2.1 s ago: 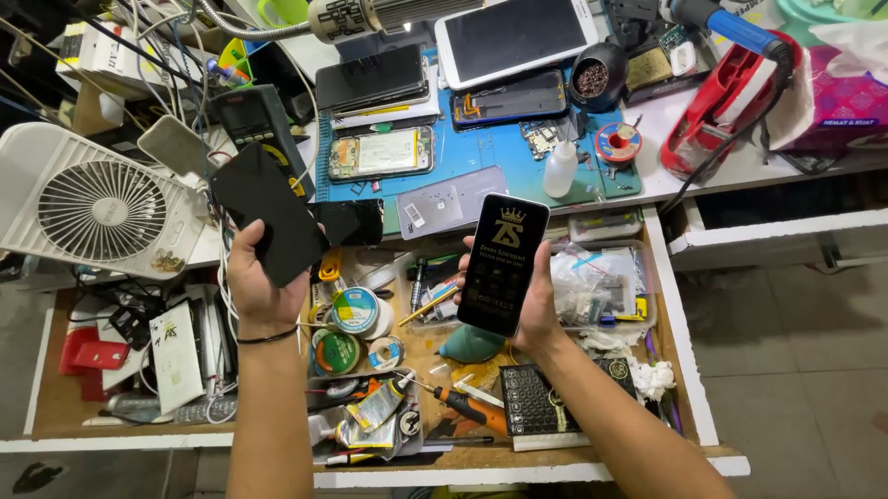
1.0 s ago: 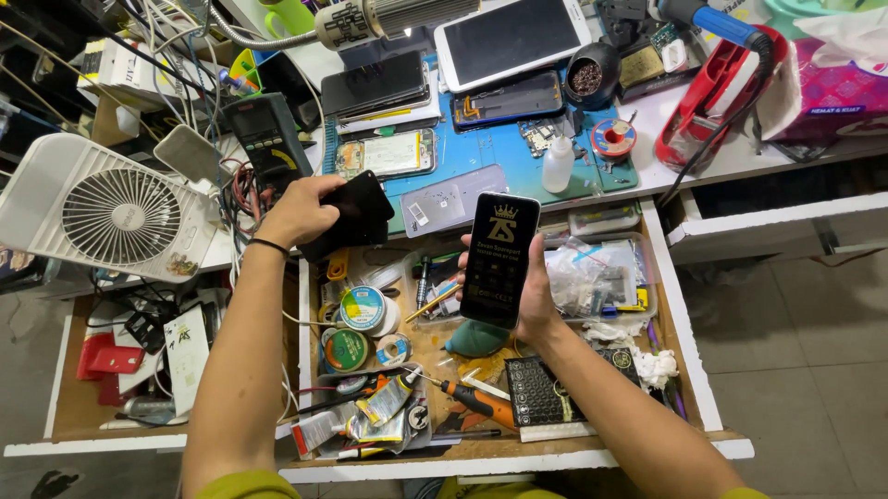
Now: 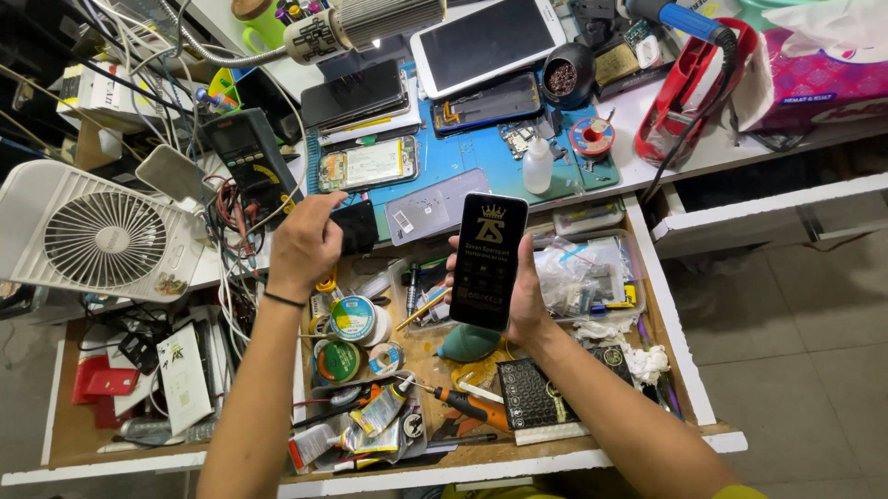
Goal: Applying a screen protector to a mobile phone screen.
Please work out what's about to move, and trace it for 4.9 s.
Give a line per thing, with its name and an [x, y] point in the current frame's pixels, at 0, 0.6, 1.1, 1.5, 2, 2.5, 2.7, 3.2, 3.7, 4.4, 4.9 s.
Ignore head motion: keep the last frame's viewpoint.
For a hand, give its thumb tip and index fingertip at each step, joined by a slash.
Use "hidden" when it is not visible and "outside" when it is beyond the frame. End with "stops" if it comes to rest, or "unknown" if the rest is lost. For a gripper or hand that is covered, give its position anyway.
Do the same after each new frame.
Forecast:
phone with gold-logo screen: [488, 259] [489, 253] [485, 254] [484, 253] [477, 251] [482, 256] [468, 273] [443, 302] [436, 303] [442, 303] [444, 301]
left hand: [329, 222]/[348, 199] [502, 309]/[458, 245] [504, 313]/[477, 254] [499, 309]/[478, 253] [478, 305]/[468, 250] [496, 312]/[468, 246] [454, 287]/[425, 241] [407, 273]/[401, 246] [410, 277]/[405, 269] [391, 274]/[401, 270] [389, 274]/[400, 267]
right hand: [531, 234]/[450, 239] [531, 248]/[474, 219] [536, 238]/[463, 227] [528, 239]/[461, 221] [519, 249]/[469, 230] [505, 256]/[457, 244] [493, 265]/[451, 255] [478, 293]/[439, 296] [455, 298]/[435, 325] [467, 306]/[436, 304] [473, 295]/[432, 297]

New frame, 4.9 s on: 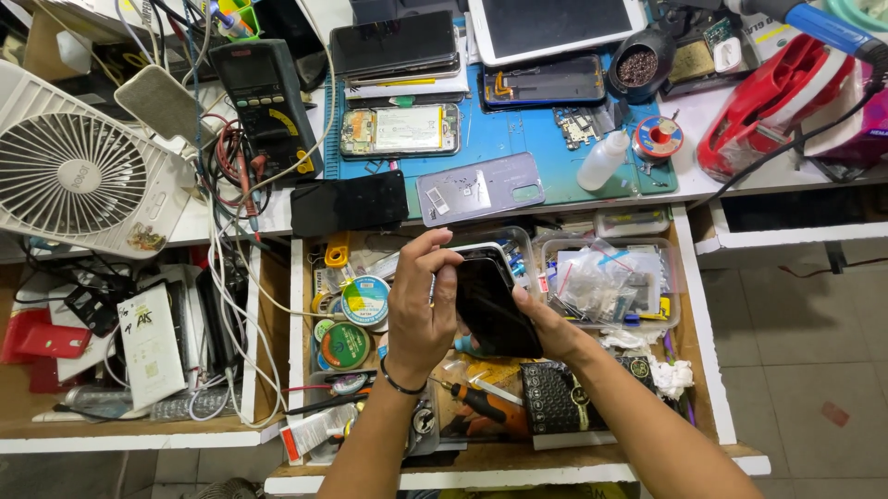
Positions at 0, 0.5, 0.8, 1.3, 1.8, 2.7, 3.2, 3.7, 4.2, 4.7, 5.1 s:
phone with gold-logo screen: [493, 299] [507, 286] [507, 286] [508, 285] [504, 283] [502, 279] [501, 280] [505, 283] [505, 284] [550, 271] [544, 275]
left hand: [448, 266]/[459, 259] [451, 266]/[457, 229] [446, 261]/[457, 227] [477, 276]/[466, 231] [475, 276]/[454, 226] [481, 281]/[449, 218] [481, 281]/[447, 216] [485, 277]/[453, 214] [477, 272]/[444, 214] [429, 266]/[426, 240] [485, 277]/[483, 295]
right hand: [515, 293]/[465, 289] [543, 256]/[468, 282] [539, 256]/[469, 282] [538, 253]/[474, 278] [531, 251]/[472, 268] [533, 255]/[479, 263] [536, 257]/[504, 239] [538, 265]/[517, 210] [515, 276]/[492, 249] [572, 238]/[545, 243] [571, 248]/[531, 247]

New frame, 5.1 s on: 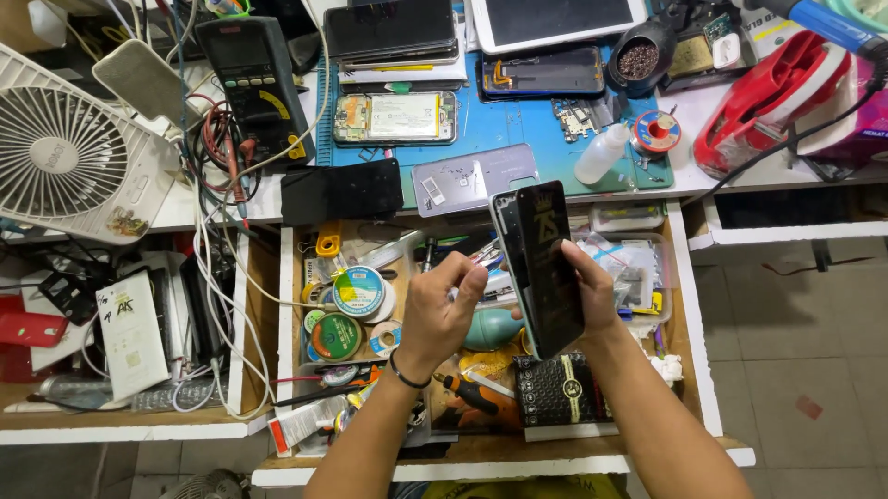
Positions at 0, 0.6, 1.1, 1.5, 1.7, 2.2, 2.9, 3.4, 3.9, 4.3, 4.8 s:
phone with gold-logo screen: [541, 269] [524, 272] [530, 266] [520, 272] [516, 270] [503, 269] [485, 262] [473, 261] [474, 260] [492, 274] [494, 275]
left hand: [483, 270]/[480, 289] [494, 274]/[477, 314] [501, 279]/[495, 278] [466, 253]/[468, 253] [477, 264]/[478, 256] [493, 259]/[501, 257] [468, 249]/[478, 239] [459, 251]/[469, 238] [458, 250]/[470, 240] [480, 261]/[490, 250] [481, 259]/[492, 254]
right hand: [569, 242]/[529, 241] [551, 261]/[527, 237] [555, 253]/[534, 238] [541, 260]/[516, 241] [538, 261]/[512, 238] [524, 261]/[490, 235] [533, 266]/[517, 210] [510, 267]/[522, 292] [512, 265]/[530, 294] [525, 252]/[540, 284] [550, 242]/[551, 276]

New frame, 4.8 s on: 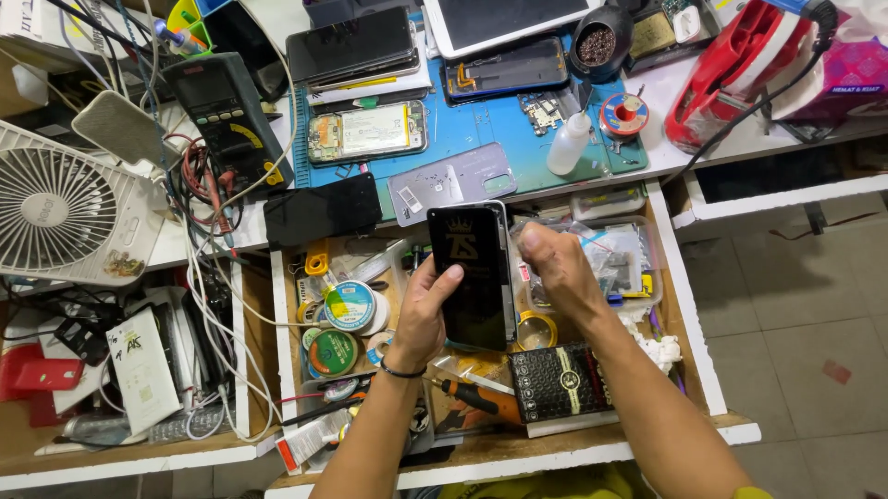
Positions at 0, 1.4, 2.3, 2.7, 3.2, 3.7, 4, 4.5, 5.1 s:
phone with gold-logo screen: [472, 276] [404, 243] [406, 243] [420, 249] [466, 272] [472, 272] [478, 265] [480, 263] [490, 263]
left hand: [457, 262]/[467, 255] [367, 261]/[370, 238] [375, 256]/[378, 236] [393, 251]/[398, 231] [466, 264]/[466, 261] [462, 272]/[463, 267] [447, 260]/[454, 258] [448, 260]/[453, 261] [458, 288]/[462, 280]
right hand: [525, 237]/[531, 270] [480, 283]/[494, 302] [482, 279]/[497, 302] [497, 259]/[479, 232] [483, 256]/[465, 255] [500, 249]/[474, 247] [509, 242]/[484, 241] [511, 238]/[488, 238] [519, 236]/[496, 232]

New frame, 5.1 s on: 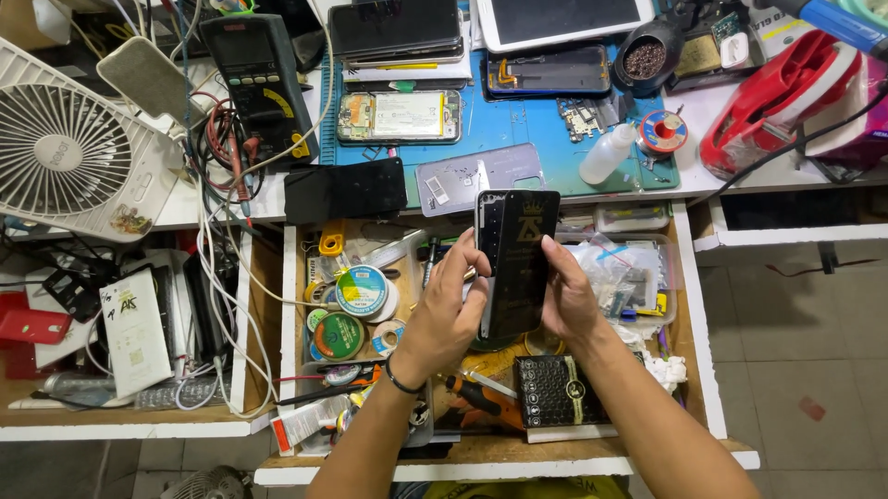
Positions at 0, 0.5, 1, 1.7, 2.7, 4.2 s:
phone with gold-logo screen: [513, 263] [525, 253] [512, 260] [511, 258] [536, 257] [514, 267]
left hand: [481, 285]/[486, 277] [502, 273]/[493, 252] [496, 268]/[498, 265] [494, 266]/[500, 263] [463, 258]/[465, 274] [478, 267]/[475, 264]
right hand: [543, 240]/[519, 233] [553, 234]/[531, 225] [527, 251]/[512, 251] [532, 247]/[519, 248] [561, 239]/[535, 230] [534, 251]/[517, 254]

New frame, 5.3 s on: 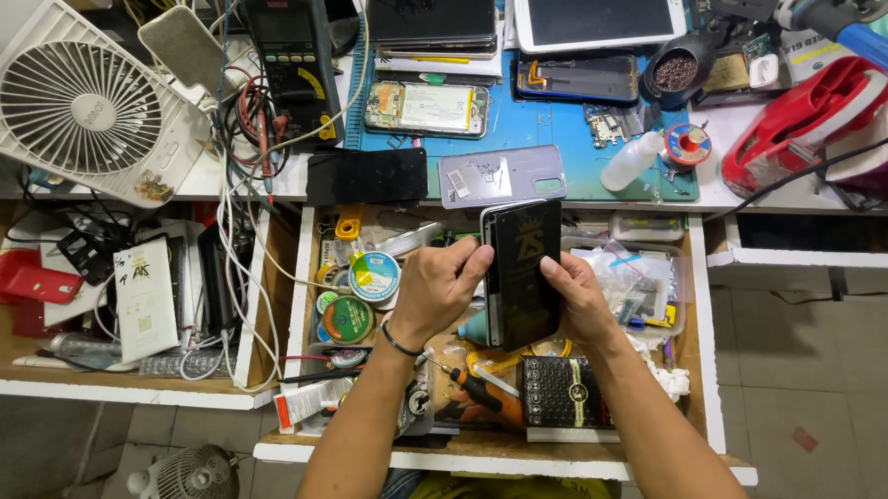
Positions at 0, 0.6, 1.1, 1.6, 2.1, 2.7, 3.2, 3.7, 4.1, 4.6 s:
phone with gold-logo screen: [523, 274] [530, 264] [536, 262] [530, 265] [549, 248] [546, 251] [571, 239] [570, 248] [585, 236] [581, 239]
left hand: [487, 250]/[463, 279] [503, 260]/[474, 283] [511, 265]/[481, 291] [501, 260]/[481, 283] [510, 255]/[509, 233] [508, 256]/[511, 224] [521, 276]/[496, 284] [529, 284]/[498, 313] [534, 290]/[500, 313] [526, 286]/[494, 307]
right hand: [543, 257]/[526, 262] [553, 248]/[538, 254] [557, 244]/[543, 251] [550, 249]/[536, 254] [569, 239]/[554, 235] [566, 242]/[549, 237] [595, 232]/[576, 221] [593, 239]/[571, 222] [614, 229]/[591, 211] [607, 233]/[581, 213]

